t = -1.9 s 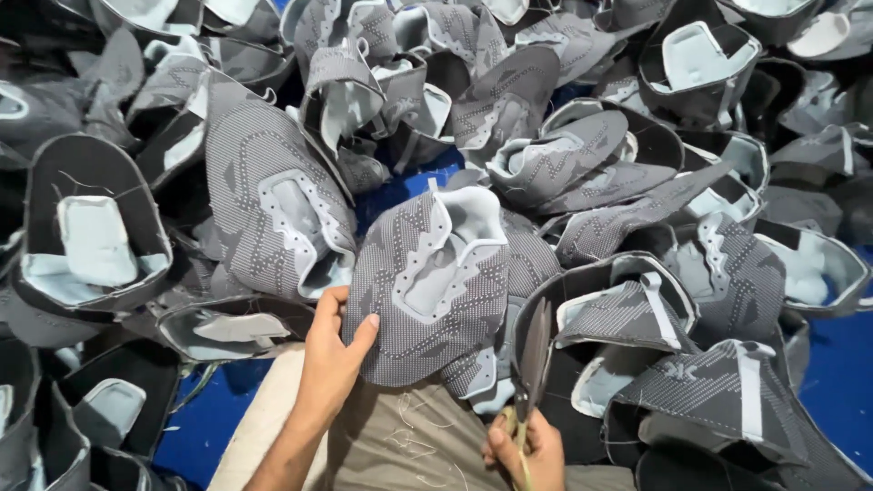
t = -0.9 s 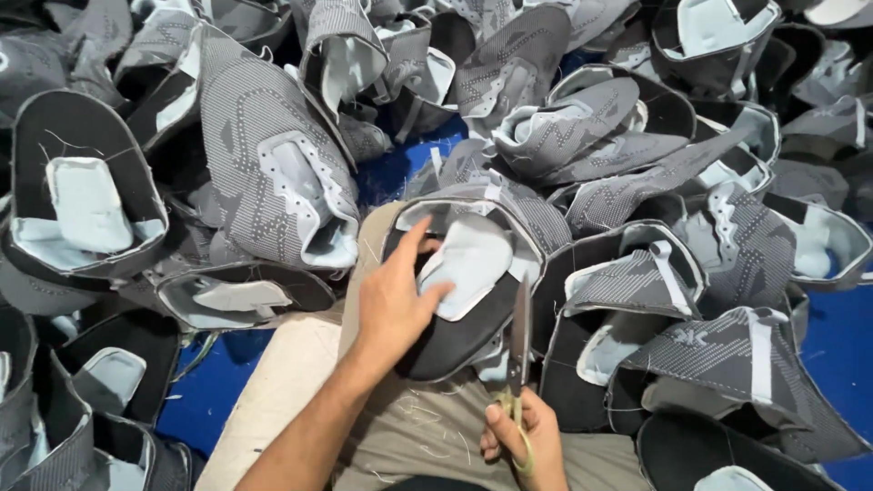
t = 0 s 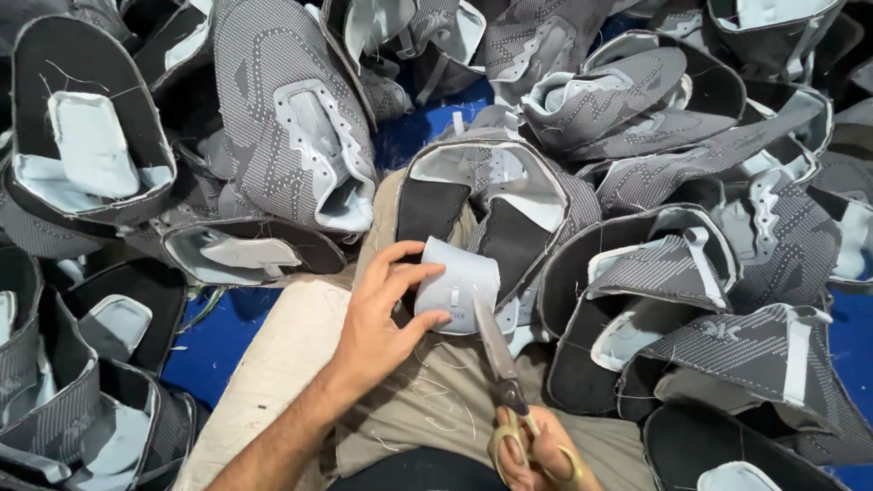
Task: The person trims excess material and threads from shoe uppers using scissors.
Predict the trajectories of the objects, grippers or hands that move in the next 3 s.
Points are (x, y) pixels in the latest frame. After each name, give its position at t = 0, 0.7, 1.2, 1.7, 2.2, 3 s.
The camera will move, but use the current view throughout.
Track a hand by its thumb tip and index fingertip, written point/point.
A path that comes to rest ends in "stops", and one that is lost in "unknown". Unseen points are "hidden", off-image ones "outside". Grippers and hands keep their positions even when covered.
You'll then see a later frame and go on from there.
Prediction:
scissors with yellow handles: (510, 391) (533, 361) (550, 367) (556, 370) (524, 370) (497, 365)
gray knit shoe upper: (477, 232) (484, 233) (485, 218) (450, 204) (448, 248) (445, 240)
left hand: (445, 318)/(438, 270) (451, 295)/(439, 236) (506, 293)/(502, 230) (395, 276)/(406, 244) (382, 267)/(369, 227) (412, 275)/(370, 203)
right hand: (544, 434)/(512, 445) (537, 407)/(514, 415) (552, 409)/(525, 412) (585, 444)/(538, 428) (534, 421)/(509, 422) (480, 405)/(483, 407)

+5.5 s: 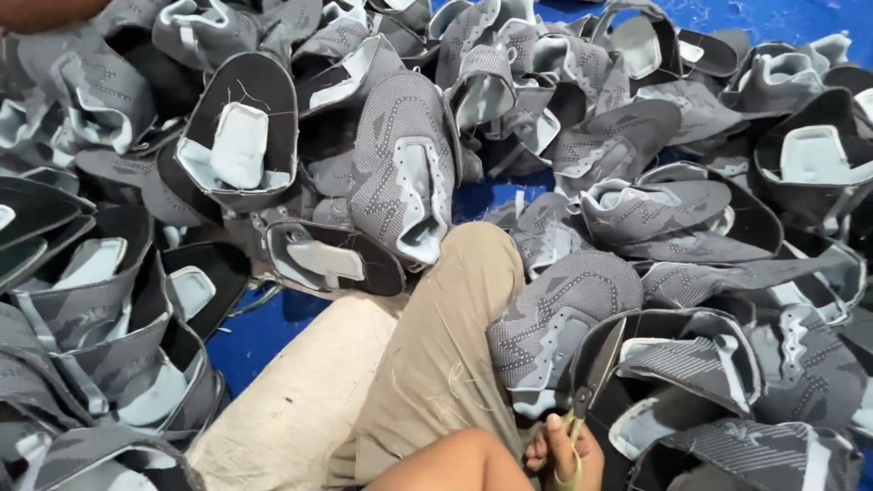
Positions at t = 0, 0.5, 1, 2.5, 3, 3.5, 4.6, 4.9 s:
scissors with yellow handles: (581, 401) (576, 401) (566, 409) (557, 416) (485, 334) hidden outside outside
gray knit shoe upper: (404, 170) (404, 170) (404, 170) (460, 227) (462, 213) (462, 211) (620, 340) (641, 342)
right hand: (555, 419)/(549, 435) (551, 424)/(547, 436) (541, 429)/(534, 445) (530, 430)/(523, 442) (490, 396)/(457, 372) unknown

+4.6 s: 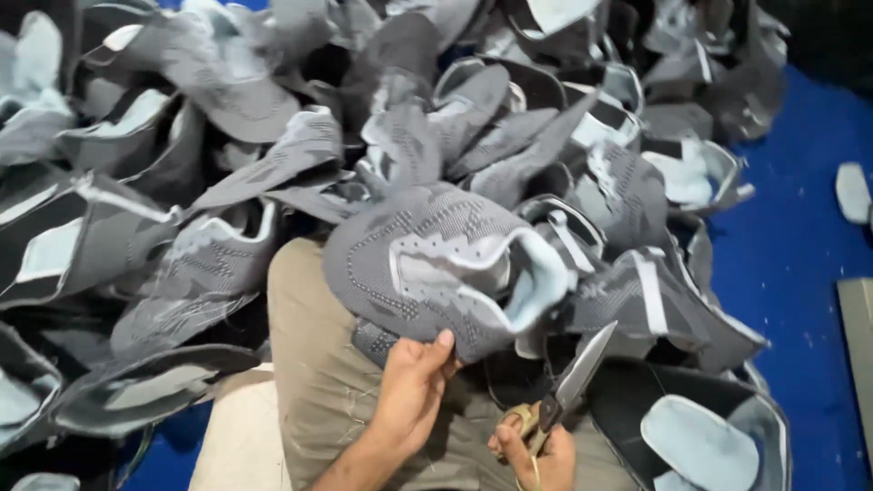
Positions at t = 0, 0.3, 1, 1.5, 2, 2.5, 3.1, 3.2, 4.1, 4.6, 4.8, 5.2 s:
scissors with yellow handles: (550, 409) (517, 426) (493, 391) (503, 389) (487, 380) (495, 381) (488, 357) (485, 359) (460, 346) (477, 378) (472, 386) (473, 379)
gray knit shoe upper: (443, 270) (449, 269) (498, 261) (495, 262) (492, 260) (481, 260) (480, 264) (479, 266) (487, 264) (485, 259) (469, 277) (393, 313)
left hand: (449, 344)/(450, 364) (460, 347)/(468, 354) (436, 291)/(421, 260) (439, 269)/(431, 266) (379, 254)/(382, 257) (442, 271)/(439, 255) (424, 266)/(419, 267) (408, 265)/(405, 264) (395, 254)/(391, 254) (413, 250)/(384, 214) (404, 276)/(371, 244) (323, 350)/(310, 305)
right hand: (504, 426)/(519, 432) (473, 422)/(490, 422) (474, 441)/(482, 435) (521, 439)/(498, 439) (498, 427)/(485, 435) (514, 435)/(489, 439) (495, 416)/(476, 418) (492, 412)/(478, 420) (473, 387)/(462, 412) (468, 421)/(469, 435) (458, 435)/(462, 435) (445, 427)/(478, 389)

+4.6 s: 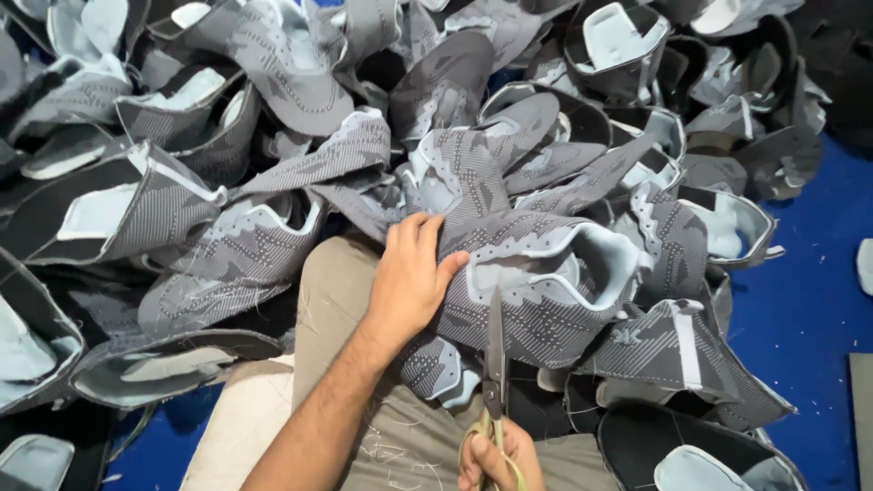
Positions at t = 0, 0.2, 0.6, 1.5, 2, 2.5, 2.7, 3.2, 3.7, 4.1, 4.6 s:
scissors with yellow handles: (492, 396) (484, 403) (494, 395) (452, 417) (439, 410) (430, 404) (421, 388) (442, 413) (460, 380) (454, 373) (457, 390)
gray knit shoe upper: (529, 280) (509, 295) (437, 315) (398, 283) (396, 287) (400, 290) (402, 287) (397, 283) (397, 296) (393, 295) (391, 299)
left hand: (464, 258)/(441, 217) (450, 281)/(422, 244) (371, 337)/(365, 291) (366, 350)/(352, 316) (364, 328)/(362, 316) (351, 309)/(347, 308) (348, 307)/(347, 310) (421, 310)/(401, 271) (413, 285)/(400, 284) (407, 284)/(397, 283) (397, 303)/(394, 292)
right hand: (478, 436)/(475, 450) (464, 448)/(466, 449) (461, 437)/(497, 406) (481, 468)/(452, 470) (482, 428)/(454, 468) (476, 419)/(446, 456) (469, 409)/(435, 442) (472, 445)/(466, 474) (501, 421)/(456, 435) (492, 401)/(463, 435) (494, 428)/(465, 451)

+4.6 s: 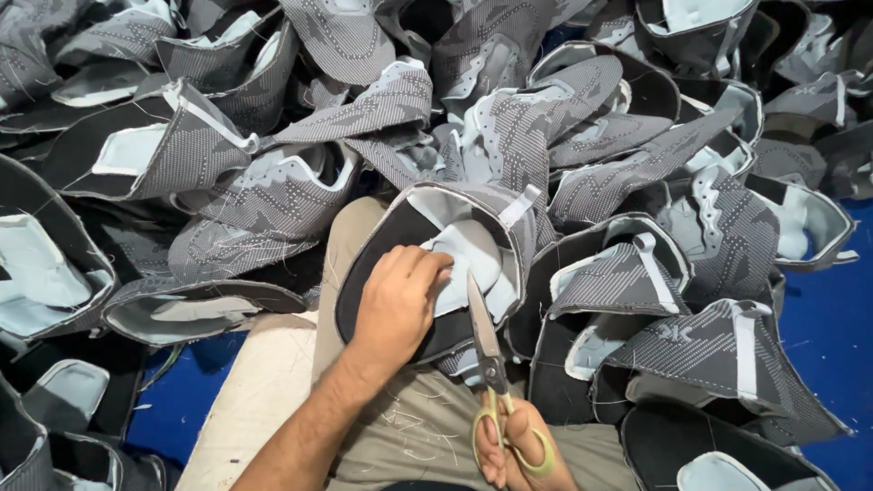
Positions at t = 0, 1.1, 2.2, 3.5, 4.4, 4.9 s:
scissors with yellow handles: (492, 371) (488, 353) (477, 372) (470, 397) (464, 406) (529, 411)
gray knit shoe upper: (436, 270) (434, 270) (432, 268) (436, 252) (440, 246) (448, 254)
left hand: (444, 277)/(443, 265) (460, 268)/(446, 263) (102, 228)/(150, 236) (379, 351)/(378, 325) (367, 331)/(374, 324) (405, 286)/(404, 273)
right hand: (526, 415)/(492, 431) (526, 396)/(485, 418) (503, 416)/(480, 436) (469, 446)/(465, 446) (523, 450)/(474, 460) (552, 476)/(513, 465)

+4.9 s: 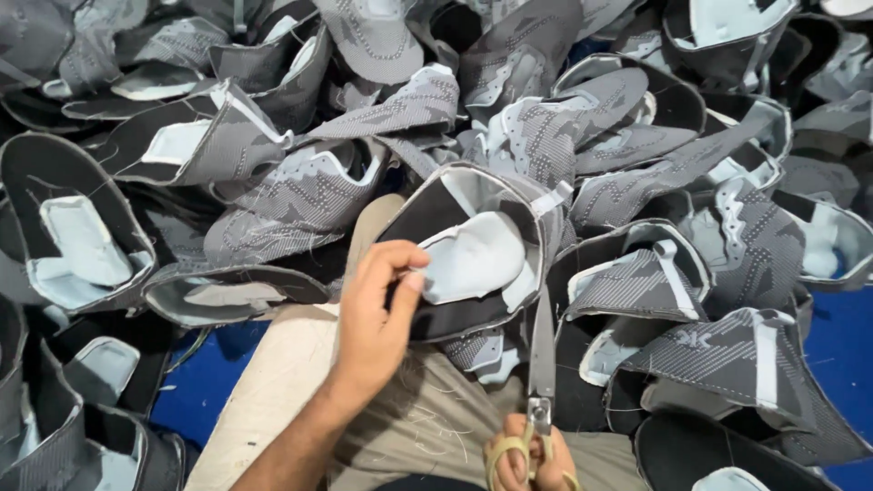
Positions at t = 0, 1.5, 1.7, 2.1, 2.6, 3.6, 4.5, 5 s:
scissors with yellow handles: (539, 409) (520, 395) (485, 407) (500, 395) (560, 393) (471, 364) (509, 381) (496, 380)
gray knit shoe upper: (461, 252) (467, 268) (469, 268) (465, 272) (465, 274) (470, 268) (424, 250) (433, 251)
left hand: (418, 278)/(417, 266) (408, 232)/(406, 214) (409, 233)/(406, 214) (408, 235)/(406, 215) (405, 237)/(402, 217) (406, 235)/(405, 215) (451, 337)/(455, 323) (420, 244)/(403, 220)
right hand: (561, 473)/(521, 463) (503, 441)/(496, 431) (477, 452)/(474, 441) (504, 450)/(487, 442) (554, 417)/(531, 432) (493, 415)/(480, 423) (509, 435)/(495, 425) (497, 428)/(479, 417)

